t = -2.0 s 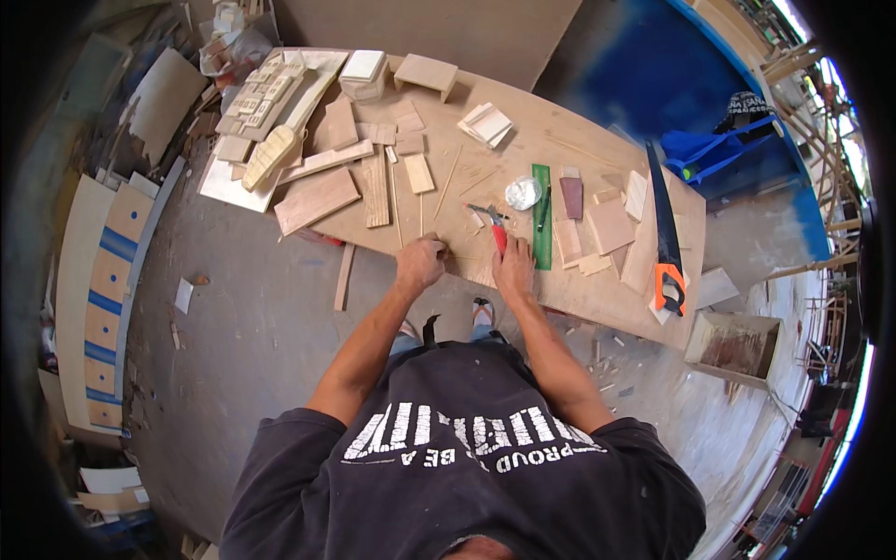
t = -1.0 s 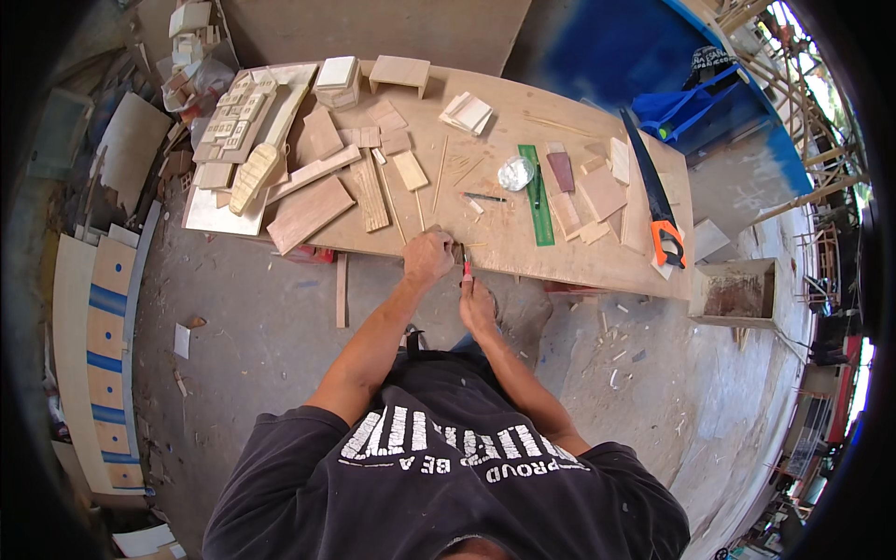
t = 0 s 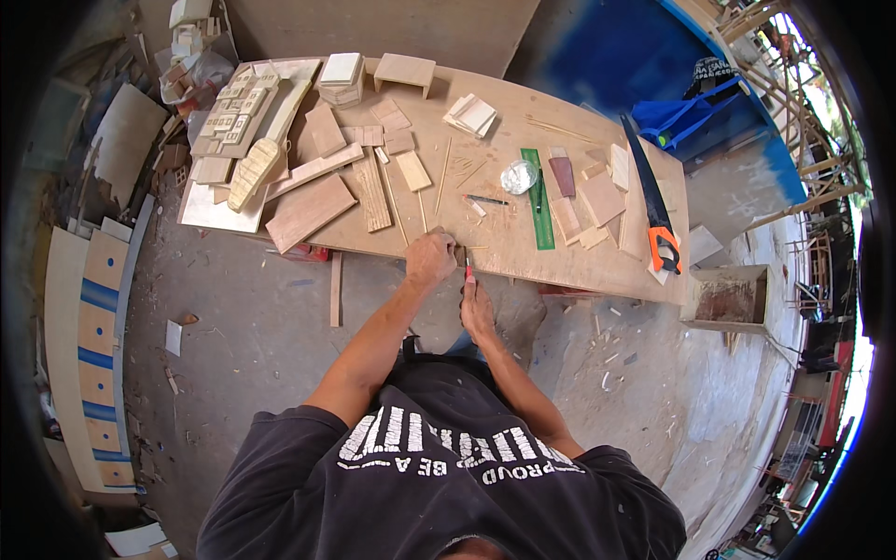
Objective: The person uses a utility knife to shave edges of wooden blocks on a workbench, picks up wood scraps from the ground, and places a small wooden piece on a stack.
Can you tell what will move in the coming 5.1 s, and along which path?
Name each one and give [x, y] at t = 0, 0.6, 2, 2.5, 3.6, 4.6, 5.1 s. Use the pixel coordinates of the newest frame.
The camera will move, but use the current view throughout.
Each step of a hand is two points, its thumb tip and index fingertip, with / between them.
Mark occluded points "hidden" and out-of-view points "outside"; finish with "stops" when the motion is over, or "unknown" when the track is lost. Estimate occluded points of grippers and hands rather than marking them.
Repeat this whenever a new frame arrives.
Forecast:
left hand: [448, 247]/[451, 248] [450, 247]/[451, 248] [451, 251]/[452, 251] [453, 254]/[454, 254] [448, 267]/[453, 253] [452, 273]/[459, 258] [456, 275]/[464, 260]

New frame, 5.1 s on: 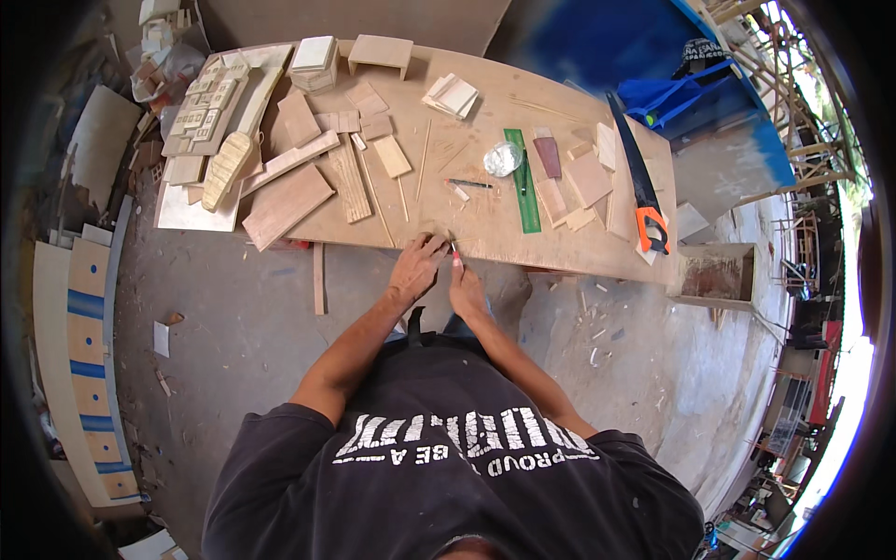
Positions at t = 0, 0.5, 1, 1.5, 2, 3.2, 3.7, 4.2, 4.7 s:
red utility knife: [455, 258] [457, 267] [456, 267] [462, 271] [466, 269] [485, 240] [483, 232] [509, 220] [462, 257]
short thin wooden stick: hidden hidden hidden hidden hidden [464, 245] [462, 242] [479, 248] [441, 240]
left hand: [438, 263]/[445, 246] [437, 261]/[447, 249] [434, 264]/[444, 251] [446, 258]/[452, 252] [447, 263]/[457, 252] [454, 247]/[452, 243] [457, 242]/[454, 243] [470, 248]/[473, 251] [435, 242]/[436, 239]
right hand: [454, 261]/[455, 273] [459, 269]/[456, 281] [457, 268]/[457, 283] [463, 273]/[459, 285] [467, 273]/[464, 282] [472, 248]/[479, 243] [473, 241]/[478, 241] [489, 244]/[486, 245] [464, 264]/[459, 280]

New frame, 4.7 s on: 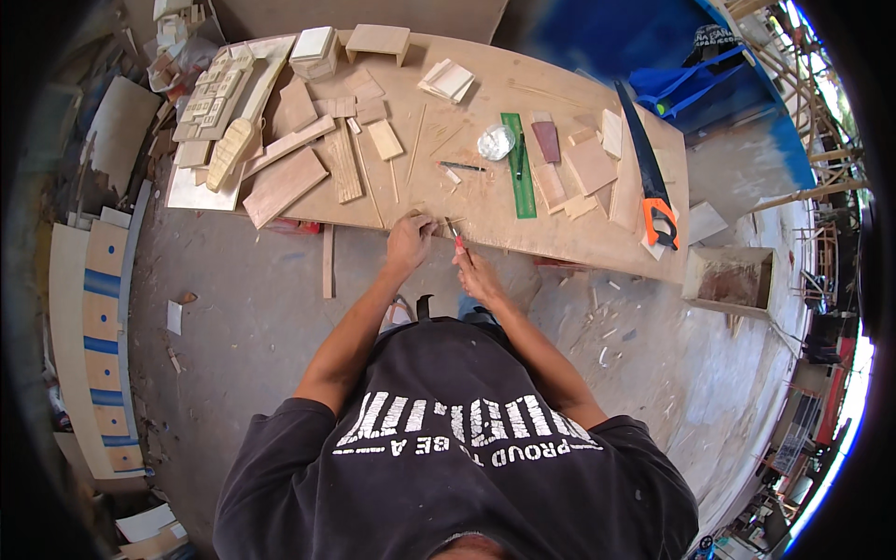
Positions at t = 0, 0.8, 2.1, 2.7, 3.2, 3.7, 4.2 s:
red utility knife: [458, 241] [450, 250] [446, 254] [446, 256] [443, 254] [443, 252] [468, 230]
short thin wooden stick: [435, 223] [437, 224] [435, 229] [439, 228] [440, 228] [438, 228] [409, 231]
left hand: [430, 224]/[431, 221] [428, 224]/[431, 224] [427, 230]/[430, 229] [427, 232]/[434, 226] [424, 236]/[434, 226] [424, 238]/[433, 229] [404, 232]/[407, 231]
right hand: [458, 247]/[455, 265] [449, 256]/[447, 271] [446, 261]/[448, 272] [441, 263]/[445, 274] [437, 263]/[443, 272] [437, 257]/[443, 268] [460, 240]/[467, 238]

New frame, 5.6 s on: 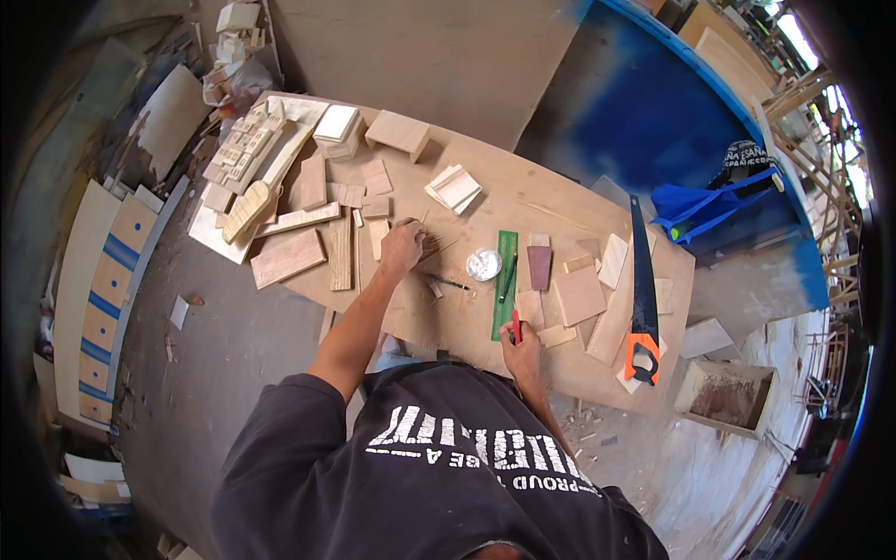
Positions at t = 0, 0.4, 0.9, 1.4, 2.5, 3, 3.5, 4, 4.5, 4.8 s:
red utility knife: [515, 326] [517, 340] [511, 339] [513, 342] [457, 311] [427, 307] stops
thin wooden stick: hidden hidden hidden [433, 248] [409, 318] [419, 319] stops
left hand: [419, 232]/[421, 230] [429, 230]/[432, 230] [437, 241]/[439, 241] [428, 246]/[431, 240] [406, 321]/[406, 317] [413, 324]/[412, 321] [414, 322]/[415, 318] [408, 334]/[411, 327] [409, 342]/[412, 328] [410, 343]/[411, 332]
right hand: [503, 332]/[509, 330] [504, 344]/[509, 343] [501, 343]/[506, 343] [502, 346]/[506, 345] [459, 321]/[464, 318] [430, 318]/[433, 312] stops

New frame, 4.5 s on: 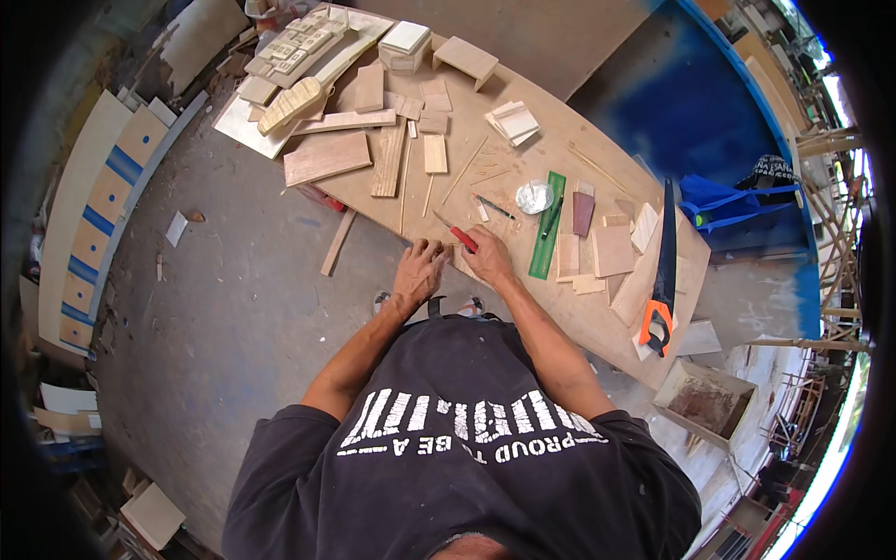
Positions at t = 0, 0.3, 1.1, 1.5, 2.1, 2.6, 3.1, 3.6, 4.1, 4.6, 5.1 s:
left hand: [440, 267]/[446, 253] [441, 268]/[443, 258] [446, 269]/[450, 245] [445, 270]/[447, 255] [445, 272]/[446, 251] [443, 272]/[447, 253] [439, 272]/[448, 245] [439, 274]/[449, 253] [442, 264]/[447, 244] [446, 267]/[451, 243] [430, 246]/[431, 239]

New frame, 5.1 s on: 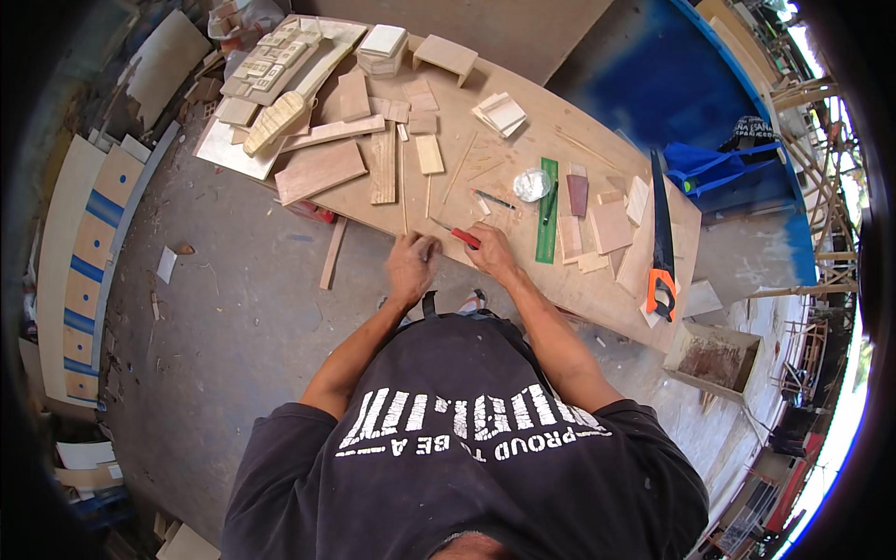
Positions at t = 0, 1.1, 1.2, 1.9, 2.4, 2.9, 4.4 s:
red utility knife: [463, 235] [464, 267] stops
left hand: [435, 246]/[435, 238] [455, 239]/[456, 238] stops
right hand: [467, 245]/[466, 238] [466, 269]/[449, 287] [465, 270]/[448, 287] [464, 269]/[450, 284] stops

